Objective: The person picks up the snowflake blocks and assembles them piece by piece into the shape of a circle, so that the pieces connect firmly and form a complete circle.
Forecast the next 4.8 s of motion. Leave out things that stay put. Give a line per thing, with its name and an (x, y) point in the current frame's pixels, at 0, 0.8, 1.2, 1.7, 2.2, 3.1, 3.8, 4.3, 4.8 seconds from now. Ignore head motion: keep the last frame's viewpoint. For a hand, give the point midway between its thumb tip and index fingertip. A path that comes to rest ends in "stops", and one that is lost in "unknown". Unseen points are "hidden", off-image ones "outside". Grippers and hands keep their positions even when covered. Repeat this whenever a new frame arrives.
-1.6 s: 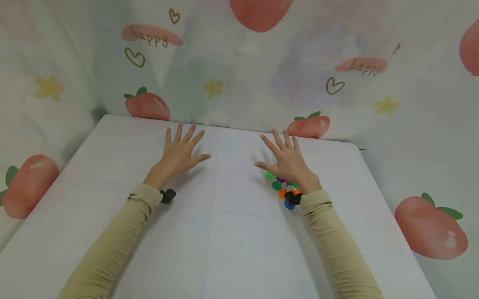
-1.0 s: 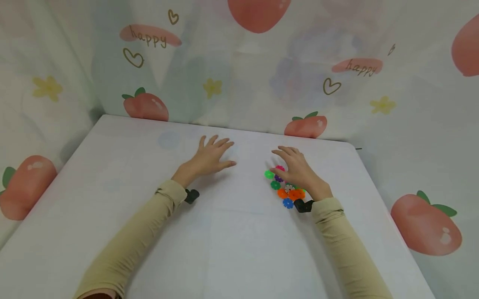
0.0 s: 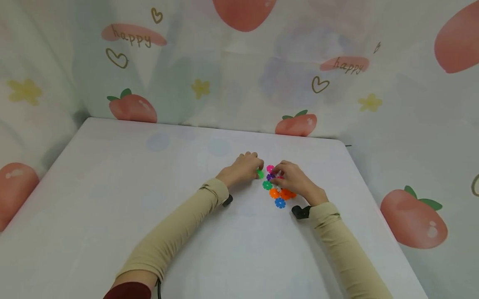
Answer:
light green snowflake block: (260, 174) (242, 170) (229, 165) (223, 161) (223, 162) (218, 171) (215, 173) stops
purple snowflake block: (270, 177) (262, 175) (246, 167) (232, 161) (229, 162) (225, 168) (219, 165) (216, 162) (216, 162)
left hand: (269, 174) (249, 170) (238, 164) (232, 161) (230, 162) (229, 163) (225, 163) (223, 160) (222, 160)
right hand: (279, 179) (270, 172) (254, 163) (241, 157) (237, 157) (233, 162) (246, 160) (271, 162) (281, 166)

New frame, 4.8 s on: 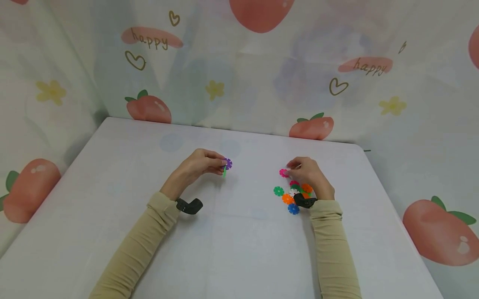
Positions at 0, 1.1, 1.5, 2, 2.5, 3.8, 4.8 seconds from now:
light green snowflake block: (225, 173) (225, 174) (225, 174) (225, 176) (223, 178) (220, 183) (220, 184)
purple snowflake block: (228, 164) (229, 166) (229, 167) (230, 170) (230, 172) (220, 176) (220, 177)
pink snowflake block: (284, 173) (266, 166) (254, 164) (241, 167) (236, 171) (224, 167) (225, 168)
right hand: (295, 170) (276, 164) (263, 161) (252, 166) (245, 169) (267, 172) (287, 190)

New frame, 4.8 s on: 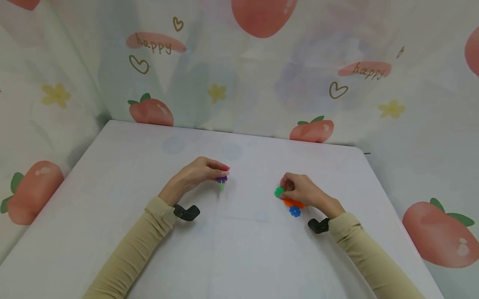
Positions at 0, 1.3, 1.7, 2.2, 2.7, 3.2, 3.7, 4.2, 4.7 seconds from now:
light green snowflake block: (222, 186) (221, 187) (223, 188) (221, 188) (223, 191) (225, 197) (220, 195) stops
purple snowflake block: (222, 179) (223, 179) (224, 181) (223, 182) (225, 184) (222, 188) (219, 186) stops
pink snowflake block: (227, 169) (230, 170) (231, 173) (230, 175) (230, 177) (228, 180) (223, 180) stops
green snowflake block: (279, 193) (244, 169) (238, 169) (237, 172) (236, 173) (233, 176) (228, 171) stops
right hand: (288, 192) (253, 167) (247, 167) (245, 169) (243, 169) (241, 169) (259, 168) (284, 178) (296, 195)

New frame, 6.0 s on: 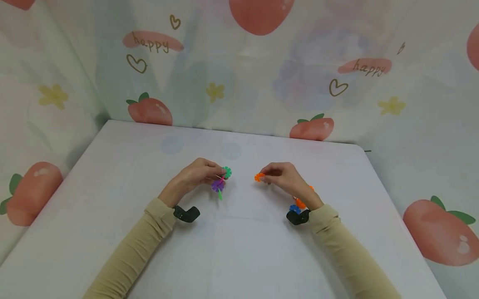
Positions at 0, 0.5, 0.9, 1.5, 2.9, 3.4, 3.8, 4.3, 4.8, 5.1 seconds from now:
light green snowflake block: (220, 195) (220, 197) (221, 198) (225, 201) (232, 203) (231, 203) (225, 202) (231, 202) stops
purple snowflake block: (218, 186) (218, 187) (219, 189) (222, 191) (225, 196) (224, 194) stops
green snowflake block: (227, 173) (228, 174) (230, 175) (231, 177) (230, 183) (227, 182) (227, 180) stops
orange snowflake block: (259, 177) (247, 172) (239, 173) (237, 175) (235, 175) (235, 174) (235, 174) (234, 174) stops
right hand: (269, 177) (256, 172) (248, 173) (246, 175) (259, 173) (281, 177) (299, 182) (307, 186) (305, 191) (302, 186)

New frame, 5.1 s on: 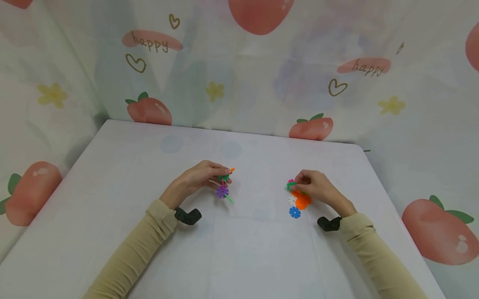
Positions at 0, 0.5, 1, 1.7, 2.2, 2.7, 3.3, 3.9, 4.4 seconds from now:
light green snowflake block: (230, 200) (231, 200) (230, 199) (225, 202) (226, 203) (233, 212) stops
purple snowflake block: (222, 191) (223, 191) (223, 191) (220, 193) (221, 194) (225, 204) stops
pink snowflake block: (224, 184) (223, 184) (223, 184) (223, 185) (224, 186) (225, 196) (223, 197) stops
green snowflake block: (225, 178) (224, 178) (225, 178) (226, 180) (227, 181) (225, 188) (223, 188) (220, 187) (219, 186)
orange snowflake block: (232, 170) (231, 171) (232, 170) (232, 174) (233, 175) (231, 182) (227, 182) (225, 180) (225, 179)
green snowflake block: (291, 186) (269, 174) (249, 170) (239, 171) (238, 172) (238, 176) (233, 175) (230, 173) (228, 172)
right hand: (302, 186) (279, 173) (258, 167) (248, 168) (246, 169) (246, 171) (261, 171) (293, 177) (302, 183)

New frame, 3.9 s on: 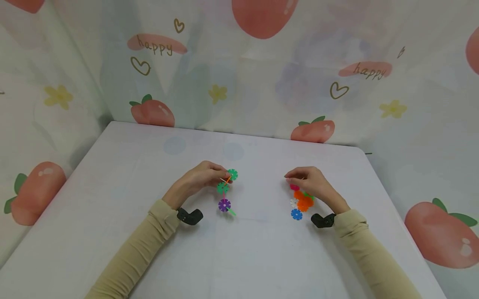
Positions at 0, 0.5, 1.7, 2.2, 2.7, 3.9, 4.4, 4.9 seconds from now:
light green snowflake block: (232, 213) (231, 212) (231, 212) (234, 212) (234, 211) (242, 214) (240, 210) (241, 206)
purple snowflake block: (225, 205) (224, 204) (224, 204) (226, 205) (226, 205) (232, 212) (232, 208) (232, 203)
pink snowflake block: (294, 187) (294, 186) (270, 179) (254, 175) (244, 174) (237, 175) (234, 172) (231, 168)
right hand: (295, 179) (304, 184) (279, 176) (262, 174) (254, 172) (246, 174) (267, 177) (294, 185)

